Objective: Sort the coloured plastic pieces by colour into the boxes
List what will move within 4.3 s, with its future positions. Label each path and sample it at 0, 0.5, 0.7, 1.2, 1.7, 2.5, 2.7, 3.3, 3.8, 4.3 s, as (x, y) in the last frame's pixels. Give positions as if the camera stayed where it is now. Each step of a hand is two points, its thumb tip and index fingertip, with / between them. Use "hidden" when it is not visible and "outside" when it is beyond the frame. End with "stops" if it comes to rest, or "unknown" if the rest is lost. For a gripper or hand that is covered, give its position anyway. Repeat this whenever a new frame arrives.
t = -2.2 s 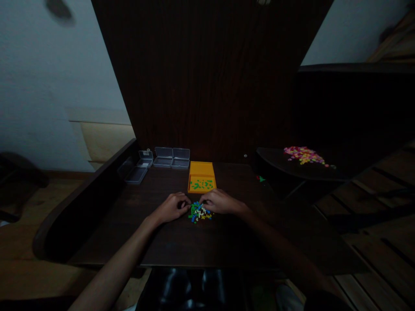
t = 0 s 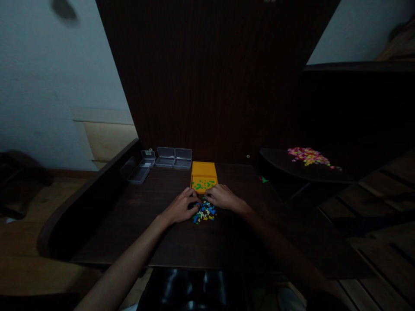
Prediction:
small green plastic piece: hidden hidden hidden hidden (203, 197) (204, 197) (204, 196) (205, 195) (214, 180) (214, 179)
left hand: (199, 205)/(202, 206) (198, 205)/(200, 206) (196, 203)/(200, 203) (199, 205)/(204, 202) (188, 201)/(192, 200) stops
right hand: (207, 197)/(205, 198) (205, 197)/(202, 199) (206, 200)/(202, 199) (207, 200)/(204, 196) (206, 199)/(203, 198) (207, 199)/(204, 199) (207, 198)/(204, 198) (207, 199)/(206, 197) (215, 184)/(214, 183) (215, 182)/(214, 182)

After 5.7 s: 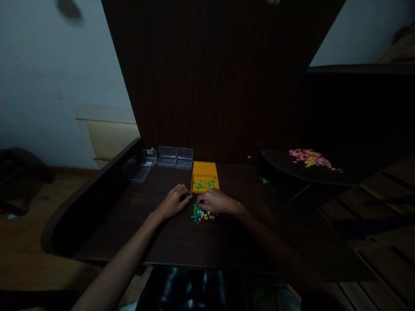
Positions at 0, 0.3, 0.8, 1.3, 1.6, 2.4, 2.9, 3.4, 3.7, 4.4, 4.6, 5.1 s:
small green plastic piece: (192, 196) (196, 189) (197, 182) (194, 180) hidden hidden hidden hidden hidden hidden hidden hidden
small green plastic piece: hidden (198, 203) (202, 188) (206, 181) (203, 179) hidden hidden hidden hidden hidden hidden hidden
small green plastic piece: hidden hidden hidden hidden hidden hidden (194, 206) (195, 204) (197, 187) (198, 181) (198, 181) hidden
left hand: (191, 197)/(192, 198) (194, 190)/(195, 191) (196, 180)/(197, 180) (190, 180)/(195, 179) (192, 193)/(195, 192) (191, 207)/(196, 204) (194, 208)/(197, 206) (196, 204)/(196, 205) (195, 187)/(196, 187) (197, 182)/(198, 181) (196, 180)/(198, 180) (194, 184)/(199, 185)
right hand: (202, 206)/(198, 206) (201, 206)/(198, 205) (204, 193)/(202, 192) (207, 182)/(205, 182) (205, 180)/(203, 181) (204, 196)/(200, 197) (203, 204)/(199, 205) (211, 202)/(206, 202) (214, 198)/(210, 198) stops

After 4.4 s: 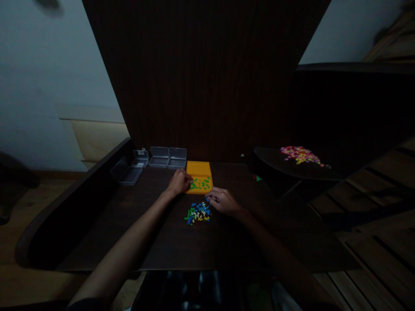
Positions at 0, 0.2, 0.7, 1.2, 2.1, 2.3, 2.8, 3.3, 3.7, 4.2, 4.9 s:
left hand: (191, 182)/(192, 181) (189, 180)/(192, 180) (188, 185)/(193, 186) (186, 187)/(193, 186) (199, 192)/(198, 186) (199, 194)/(198, 187) (188, 185)/(190, 176) (193, 206)/(196, 202) (199, 208)/(203, 206) (198, 210)/(202, 209) (199, 212)/(203, 210)
right hand: (209, 199)/(205, 199) (209, 198)/(205, 199) (209, 199)/(204, 199) (205, 203)/(200, 201) (206, 202)/(201, 202) (205, 202)/(201, 202) (208, 198)/(205, 198) (203, 211)/(201, 206) (210, 211)/(207, 205) (213, 207)/(207, 207) (210, 209)/(207, 209)

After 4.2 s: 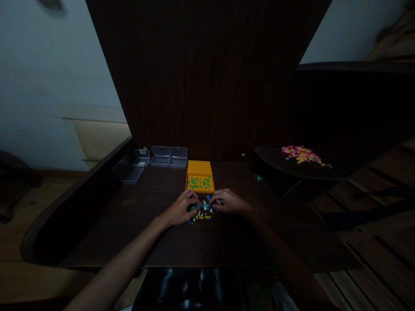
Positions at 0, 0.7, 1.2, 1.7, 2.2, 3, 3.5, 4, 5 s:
small green plastic piece: hidden hidden (210, 204) (206, 180) (203, 177) (201, 178) hidden hidden hidden
small green plastic piece: hidden hidden hidden (193, 188) (189, 185) (189, 185) (190, 184) (190, 187) (205, 177)
left hand: (199, 209)/(203, 208) (200, 210)/(204, 208) (202, 207)/(203, 209) (192, 190)/(193, 190) (188, 186)/(190, 186) (188, 186)/(190, 186) (188, 186)/(189, 184) (191, 189)/(187, 186) (188, 193)/(190, 193)
right hand: (214, 206)/(208, 206) (211, 207)/(208, 207) (211, 206)/(210, 208) (208, 181)/(206, 183) (204, 178)/(202, 178) (204, 179)/(200, 180) (204, 179)/(199, 178) (191, 191)/(188, 190) (206, 178)/(204, 178)

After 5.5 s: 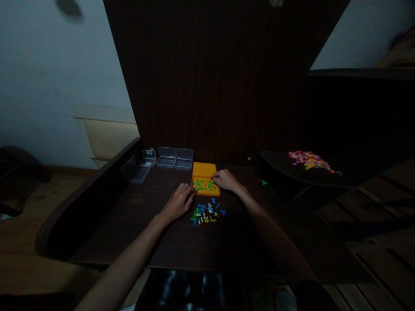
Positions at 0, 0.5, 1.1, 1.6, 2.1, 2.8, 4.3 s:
small green plastic piece: hidden hidden hidden hidden (199, 211) (209, 191) (215, 184)
left hand: (193, 195)/(197, 195) (194, 205)/(198, 207) (193, 209)/(197, 212) (194, 208)/(196, 211) (194, 205)/(196, 207) (196, 207)/(196, 205) (197, 212)/(197, 212)
right hand: (215, 179)/(211, 180) (210, 208)/(201, 208) (209, 211)/(198, 211) (210, 210)/(202, 210) (203, 213)/(199, 214) (210, 194)/(210, 196) (217, 186)/(215, 186)

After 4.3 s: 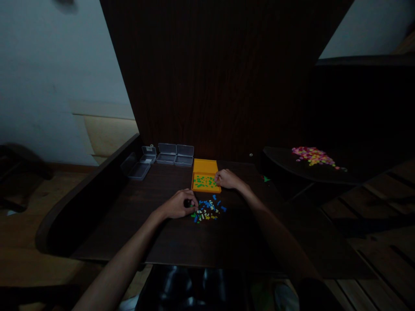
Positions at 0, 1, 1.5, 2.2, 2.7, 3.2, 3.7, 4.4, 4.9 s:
small green plastic piece: (196, 209) (194, 201) (198, 186) (200, 184) (200, 183) hidden hidden hidden hidden
small green plastic piece: hidden hidden (197, 206) (211, 184) (211, 183) hidden hidden hidden hidden
small green plastic piece: hidden hidden hidden hidden hidden hidden hidden (197, 207) (201, 193)
left hand: (197, 209)/(197, 209) (192, 201)/(192, 202) (198, 187)/(198, 188) (198, 187)/(200, 187) (196, 184)/(199, 183) (194, 202)/(199, 203) (195, 208)/(199, 208) (192, 201)/(197, 204) (195, 204)/(196, 204)
right hand: (218, 182)/(215, 183) (201, 205)/(198, 205) (199, 206)/(197, 206) (213, 186)/(211, 187) (211, 186)/(209, 187) (213, 185)/(211, 185) (204, 208)/(200, 208) (199, 209)/(195, 209) (203, 195)/(201, 196)

